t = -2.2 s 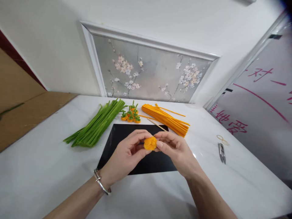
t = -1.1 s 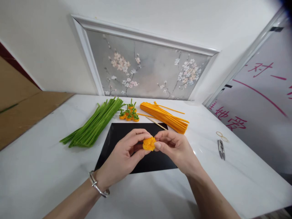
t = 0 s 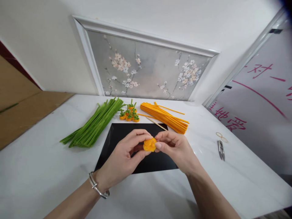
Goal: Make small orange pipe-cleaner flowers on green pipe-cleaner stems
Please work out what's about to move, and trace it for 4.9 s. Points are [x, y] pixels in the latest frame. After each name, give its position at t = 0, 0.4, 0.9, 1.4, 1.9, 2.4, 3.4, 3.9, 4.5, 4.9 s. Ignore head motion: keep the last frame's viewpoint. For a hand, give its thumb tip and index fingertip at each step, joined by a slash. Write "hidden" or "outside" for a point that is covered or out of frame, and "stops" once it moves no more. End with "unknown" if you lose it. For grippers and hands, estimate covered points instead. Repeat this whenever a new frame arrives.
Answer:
orange pipe-cleaner flower with green stem: [150, 145] [150, 145] [148, 143] [149, 142] [147, 140] [146, 139] [144, 143] [143, 143] [145, 141] [147, 141]
left hand: [148, 149]/[155, 141] [146, 150]/[155, 141] [145, 147]/[153, 137] [146, 148]/[153, 138] [147, 146]/[149, 137] [147, 145]/[148, 134] [143, 139]/[150, 137] [146, 148]/[153, 141] [147, 146]/[145, 140] [146, 145]/[144, 143]
right hand: [155, 144]/[156, 141] [155, 143]/[155, 141] [158, 140]/[155, 139] [155, 143]/[156, 140] [152, 144]/[148, 139] [157, 138]/[154, 133] [148, 139]/[146, 137] [149, 141]/[147, 139] [149, 142]/[149, 136] [150, 142]/[150, 136]

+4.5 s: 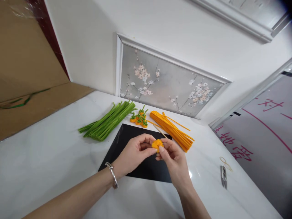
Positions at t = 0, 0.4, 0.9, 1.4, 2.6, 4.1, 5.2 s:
orange pipe-cleaner flower with green stem: [157, 145] [158, 145] [157, 147] [157, 149] [158, 152] stops
left hand: [159, 150]/[157, 144] [158, 149]/[156, 146] [155, 152]/[157, 151] [156, 152]/[158, 154] [155, 150]/[157, 153] [156, 147]/[156, 152] [156, 147]/[158, 150]
right hand: [160, 146]/[160, 141] [161, 147]/[161, 141] [159, 153]/[158, 143] [162, 151]/[159, 150] [161, 151]/[158, 150] [160, 150]/[158, 149] [160, 149]/[159, 148]

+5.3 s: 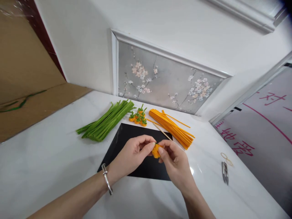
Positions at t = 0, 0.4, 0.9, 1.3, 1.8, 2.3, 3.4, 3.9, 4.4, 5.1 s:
orange pipe-cleaner flower with green stem: [156, 151] [156, 150] [157, 149] [157, 149] [158, 149] [158, 146] [156, 141] [153, 144] [149, 136] [154, 141]
left hand: [156, 145]/[158, 148] [157, 150]/[158, 152] [156, 151]/[159, 149] [155, 152]/[160, 151] [157, 151]/[158, 147] [156, 146]/[159, 143] [154, 147]/[154, 136] [154, 148]/[158, 140] [152, 139]/[150, 130] [153, 139]/[158, 138]
right hand: [160, 148]/[158, 146] [160, 149]/[158, 147] [159, 149]/[158, 148] [160, 150]/[158, 148] [161, 150]/[158, 148] [159, 153]/[160, 141] [163, 148]/[161, 137] [158, 146]/[155, 144] [156, 146]/[155, 158] [164, 143]/[160, 138]

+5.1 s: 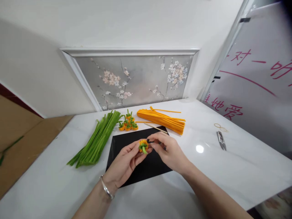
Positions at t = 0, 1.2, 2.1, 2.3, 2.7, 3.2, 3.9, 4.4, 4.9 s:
orange pipe-cleaner flower with green stem: [143, 146] [145, 146] [144, 142] [142, 136] [147, 120] [123, 111] [118, 119] hidden hidden
left hand: [142, 144]/[147, 140] [140, 142]/[146, 139] [122, 138]/[131, 134] [120, 137]/[127, 135] [138, 144]/[141, 144] [139, 149]/[144, 150] [141, 153]/[147, 153] stops
right hand: [153, 144]/[148, 141] [155, 140]/[151, 140] [150, 145]/[146, 146] [143, 141]/[142, 144] [141, 129]/[142, 131] [130, 114]/[128, 115] [120, 123]/[119, 127] [116, 115]/[117, 118] [120, 123]/[120, 126]

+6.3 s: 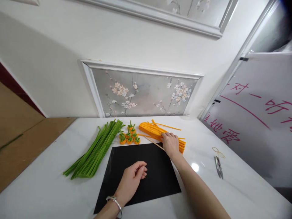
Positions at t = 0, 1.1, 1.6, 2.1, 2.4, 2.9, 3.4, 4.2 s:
few orange pipe cleaners held together: hidden [151, 164] [147, 162] [146, 162] [147, 159] [145, 162] [153, 168] [130, 199]
bundle of green pipe cleaners: [95, 150] [95, 150] [95, 150] [100, 148] [97, 154] [93, 160] stops
left hand: [146, 166]/[148, 165] [140, 152]/[142, 149] [146, 159]/[150, 159] [105, 155]/[96, 144] [102, 164]/[94, 153] [143, 154]/[144, 151] [146, 155]/[148, 154] [146, 158]/[148, 155]
right hand: [164, 137]/[162, 137] [160, 168]/[159, 175] [146, 165]/[147, 173] [148, 165]/[145, 171] [150, 164]/[146, 163] [147, 165]/[147, 171] [150, 158]/[148, 155] [150, 158]/[149, 161]

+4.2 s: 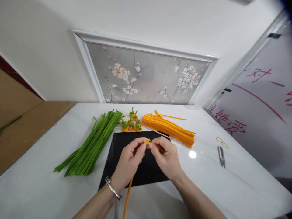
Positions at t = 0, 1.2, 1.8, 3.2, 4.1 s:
few orange pipe cleaners held together: [130, 184] [127, 193] [125, 194] [126, 180] [116, 197]
left hand: [147, 144]/[149, 142] [146, 147]/[149, 145] [146, 144]/[146, 153] stops

